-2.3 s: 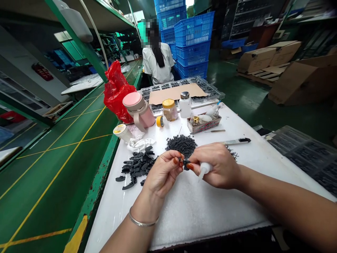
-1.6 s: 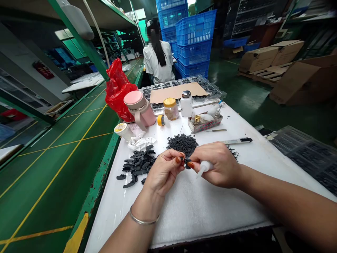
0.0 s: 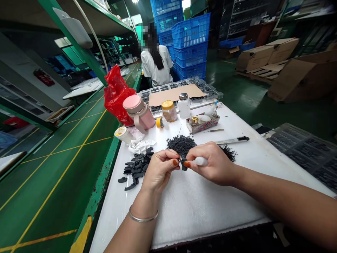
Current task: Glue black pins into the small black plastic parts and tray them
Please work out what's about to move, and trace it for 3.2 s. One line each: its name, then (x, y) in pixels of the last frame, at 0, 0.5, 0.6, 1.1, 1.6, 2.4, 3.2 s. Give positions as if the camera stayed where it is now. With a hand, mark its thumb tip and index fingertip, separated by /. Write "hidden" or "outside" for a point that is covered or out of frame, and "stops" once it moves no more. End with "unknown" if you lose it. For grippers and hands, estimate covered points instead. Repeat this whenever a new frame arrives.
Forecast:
white glue squeeze bottle: (201, 162) (201, 161) (201, 162) (204, 170) (202, 171) (196, 163) (225, 121)
small black plastic part: (183, 164) (184, 164) (184, 164) (184, 173) (183, 176) (180, 174) (216, 131)
thin black pin: (180, 161) (179, 159) (179, 160) (180, 170) (179, 173) hidden hidden
left hand: (181, 161)/(177, 159) (180, 159)/(179, 157) (180, 160)/(179, 158) (181, 168)/(178, 168) (180, 171)/(177, 170) (179, 168)/(176, 168) (178, 153)/(177, 152)
right hand: (188, 165)/(192, 170) (187, 164)/(192, 169) (187, 165)/(192, 170) (189, 173)/(194, 179) (186, 176)/(192, 182) (180, 175)/(191, 178) (217, 132)/(219, 132)

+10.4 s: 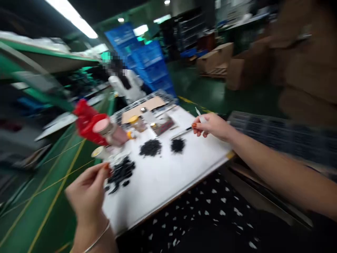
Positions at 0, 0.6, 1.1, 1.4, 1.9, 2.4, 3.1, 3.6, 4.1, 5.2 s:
white glue squeeze bottle: (202, 119) (153, 145) (161, 136) (169, 149) (158, 140) (144, 149) (144, 152) (145, 148) (147, 139) (146, 143)
small black plastic part: hidden hidden (131, 159) (135, 159) (131, 157) (135, 156) (135, 154) (136, 153) (138, 143) (138, 148)
thin black pin: hidden hidden hidden hidden hidden (135, 155) hidden hidden (145, 155) (134, 155)
left hand: (106, 166)/(105, 164) (121, 190)/(126, 186) (133, 162)/(132, 159) (138, 162)/(139, 159) (131, 158)/(134, 155) (136, 158)/(138, 155) (136, 157)/(137, 156) (136, 157)/(136, 154) (143, 155)/(145, 155) (130, 155)/(131, 157)
right hand: (190, 126)/(193, 128) (147, 150)/(151, 151) (160, 141)/(160, 143) (173, 151)/(171, 153) (157, 145)/(156, 148) (137, 154)/(136, 154) (140, 155)/(137, 156) (137, 155)/(139, 154) (135, 146)/(144, 146) (136, 150)/(144, 151)

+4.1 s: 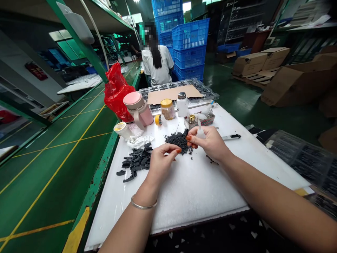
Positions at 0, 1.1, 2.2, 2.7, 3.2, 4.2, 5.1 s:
small black plastic part: (186, 134) (184, 140) hidden hidden hidden hidden hidden
thin black pin: (182, 150) (174, 147) stops
left hand: (181, 149)/(181, 149) (171, 146)/(168, 147) (173, 147)/(173, 145) (174, 149)/(176, 147) (174, 150)/(176, 147) (174, 150)/(176, 147) (174, 148)/(173, 146)
right hand: (184, 137)/(189, 140) (183, 143)/(189, 146) (190, 138)/(196, 131) (191, 140)/(194, 137) (190, 141)/(193, 138) (191, 141)/(194, 138) (190, 140)/(195, 129)

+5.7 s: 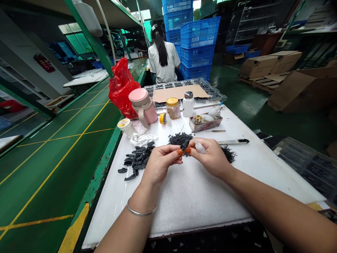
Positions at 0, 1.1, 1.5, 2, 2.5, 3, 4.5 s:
left hand: (185, 151)/(184, 149) (181, 151)/(179, 150) (179, 151)/(173, 150) (181, 153)/(176, 149) (183, 153)/(179, 151) (184, 154)/(180, 153) (185, 155)/(181, 154)
right hand: (186, 149)/(190, 154) (189, 152)/(194, 156) (189, 150)/(196, 156) (189, 153)/(196, 157) (190, 155)/(195, 160) (190, 155)/(195, 160) (189, 156)/(193, 161)

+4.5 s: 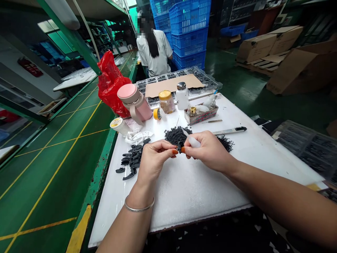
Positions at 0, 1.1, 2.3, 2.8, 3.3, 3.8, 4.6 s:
white glue squeeze bottle: (194, 143) (195, 147) (191, 155) (197, 148) (195, 153) stops
small black plastic part: (180, 147) (179, 148) (179, 152) (179, 149) (178, 153) stops
left hand: (179, 150)/(176, 149) (176, 150)/(173, 149) (180, 153)/(175, 153) (177, 151)/(172, 153) (178, 156)/(170, 156) (179, 155)/(168, 156) (179, 153)/(174, 154)

